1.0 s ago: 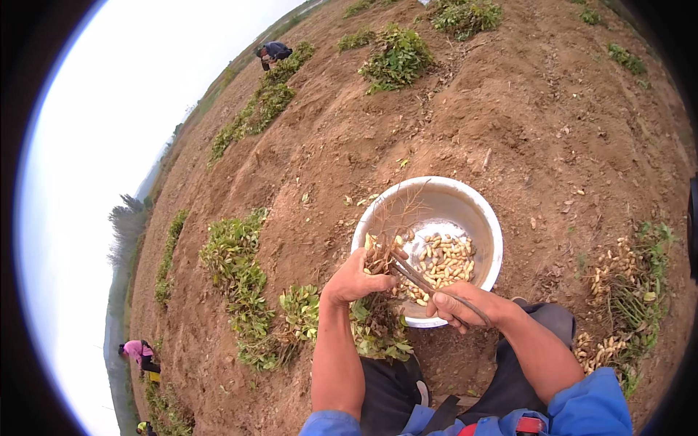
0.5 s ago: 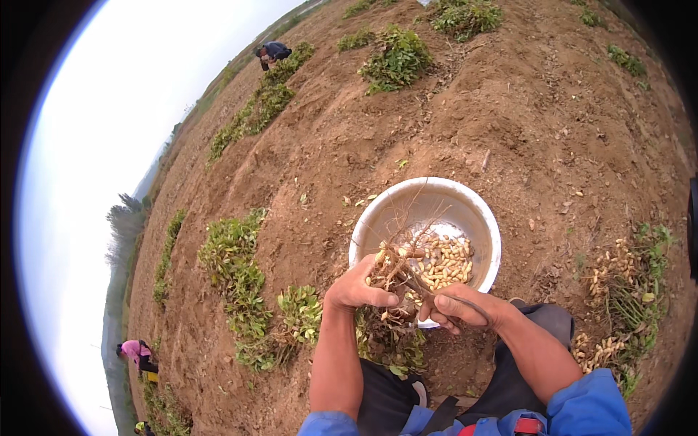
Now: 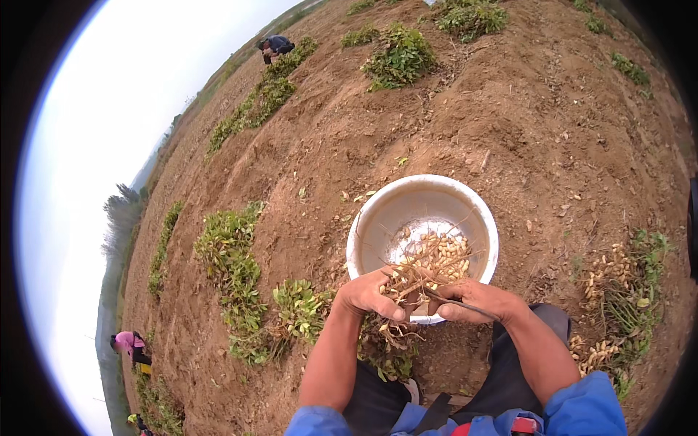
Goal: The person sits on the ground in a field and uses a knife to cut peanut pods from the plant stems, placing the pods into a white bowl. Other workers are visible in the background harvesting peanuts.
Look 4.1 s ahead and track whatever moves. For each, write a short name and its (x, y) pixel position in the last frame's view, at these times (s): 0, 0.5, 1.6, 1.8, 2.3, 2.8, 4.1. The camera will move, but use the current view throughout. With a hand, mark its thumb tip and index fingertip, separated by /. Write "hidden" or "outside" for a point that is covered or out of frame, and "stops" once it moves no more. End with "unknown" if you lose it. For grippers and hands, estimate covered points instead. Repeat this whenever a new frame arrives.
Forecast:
leafy peanut plant bunch: (390, 324) (389, 317) (356, 306) (354, 295) (380, 294) (385, 300) (396, 307)
metal knife: (438, 298) (430, 281) (433, 274) (434, 272) (424, 260) stops
left hand: (399, 319)/(433, 282) (415, 294)/(437, 265) (430, 257)/(407, 263) (431, 260)/(408, 259) (386, 241)/(380, 225) (349, 225)/(369, 230) (359, 222)/(389, 240)
right hand: (438, 314)/(431, 306) (426, 299)/(432, 297) (425, 277)/(453, 272) (425, 283)/(454, 279) (421, 266)/(427, 292) (423, 285)/(449, 268) (419, 275)/(430, 289)

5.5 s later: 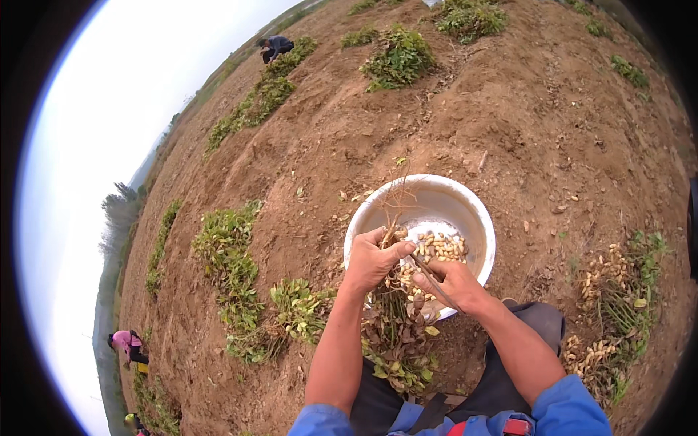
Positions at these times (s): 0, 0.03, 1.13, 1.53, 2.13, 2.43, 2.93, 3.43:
leafy peanut plant bunch: (393, 307) (393, 307) (377, 306) (405, 304) (397, 302) (392, 305) (392, 305) (401, 305)
metal knife: (423, 268) (423, 268) (427, 267) (431, 253) (415, 254) stops
left hand: (414, 244)/(406, 238) (415, 245)/(406, 239) (425, 238)/(405, 246) (375, 212)/(390, 229) (344, 207)/(378, 210) stops
right hand: (414, 279)/(423, 281) (414, 279)/(423, 280) (426, 275)/(442, 271) (420, 265)/(442, 273) (418, 282)/(436, 266) (415, 284)/(434, 266) (419, 285)/(436, 261) (415, 287)/(432, 271)

